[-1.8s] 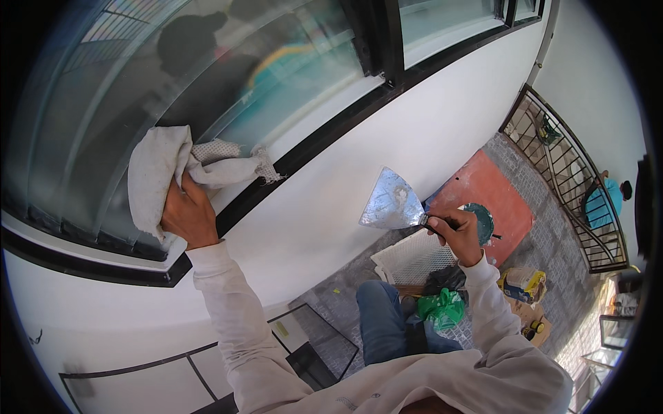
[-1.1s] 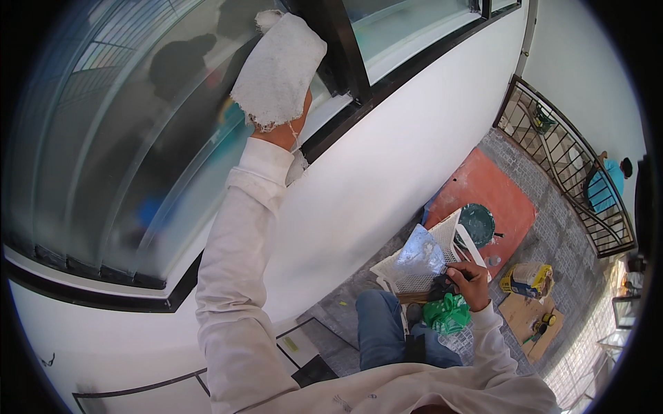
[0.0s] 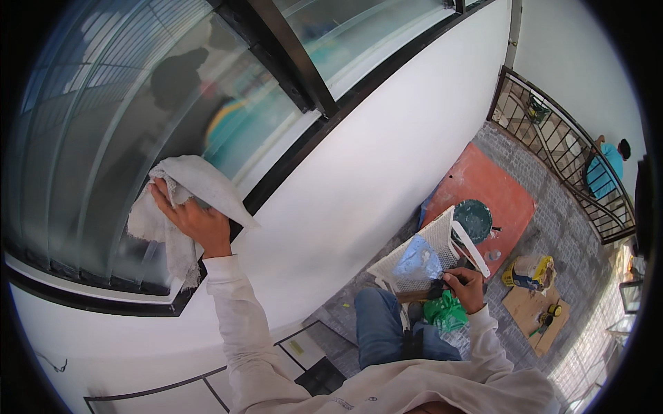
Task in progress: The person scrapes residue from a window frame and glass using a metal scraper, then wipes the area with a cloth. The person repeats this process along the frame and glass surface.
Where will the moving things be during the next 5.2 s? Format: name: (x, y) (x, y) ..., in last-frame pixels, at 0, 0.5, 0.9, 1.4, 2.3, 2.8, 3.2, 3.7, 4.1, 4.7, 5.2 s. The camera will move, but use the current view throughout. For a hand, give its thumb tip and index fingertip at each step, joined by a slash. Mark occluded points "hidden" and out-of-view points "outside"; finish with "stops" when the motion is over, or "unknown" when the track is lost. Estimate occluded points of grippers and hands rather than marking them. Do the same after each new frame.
white cleaning cloth: (186, 197) (247, 98) (171, 244) (152, 248) (154, 255) stops
metal scraper with black handle: (424, 264) (410, 272) (404, 272) (393, 250) (320, 150) (285, 137) (272, 159) (253, 170) (254, 193) (273, 150) (285, 136)
left hand: (211, 181)/(176, 172) (280, 82)/(279, 69) (153, 247)/(150, 243) (165, 224)/(143, 236) (158, 253)/(150, 250) (157, 254)/(152, 251) stops
right hand: (446, 276)/(444, 274) (434, 283)/(433, 280) (429, 283)/(428, 280) (429, 276)/(423, 258) (368, 142)/(369, 134) (329, 130)/(328, 126) (313, 154)/(315, 149) (302, 174)/(299, 168) (298, 191)/(298, 187) (305, 186)/(296, 171) (321, 168)/(313, 156)

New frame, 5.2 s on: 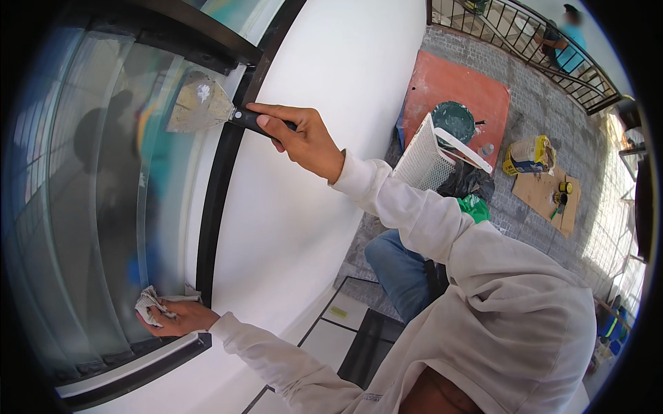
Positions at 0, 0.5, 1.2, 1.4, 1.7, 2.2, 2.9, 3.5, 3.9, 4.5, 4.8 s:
metal scraper with black handle: (214, 108) (217, 101) (243, 110) (243, 108) (238, 101) (210, 104) (244, 91) (236, 127) (212, 160) (193, 177) (199, 177)
right hand: (268, 121)/(255, 114) (268, 113)/(255, 107) (286, 115)/(279, 113) (291, 103)/(282, 108) (278, 100)/(272, 98) (260, 107)/(258, 104) (299, 92)/(295, 90) (275, 140)/(280, 140) (258, 173)/(267, 171) (244, 196)/(249, 196) (245, 193)/(255, 198)

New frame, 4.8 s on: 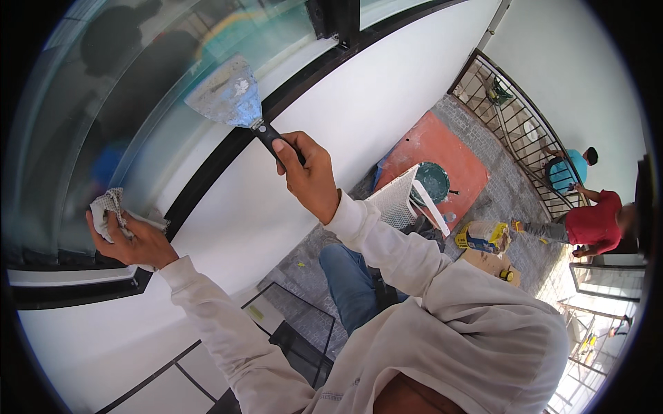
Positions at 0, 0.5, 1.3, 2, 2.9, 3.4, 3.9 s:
metal scraper with black handle: (238, 105) (267, 103) (214, 158) (196, 141) (191, 154) (198, 163) (210, 149)
right hand: (277, 142)/(276, 154) (307, 136)/(307, 143) (237, 193)/(249, 200) (232, 188)/(240, 193) (213, 186)/(218, 195) (216, 190)/(219, 200) (226, 178)/(231, 188)

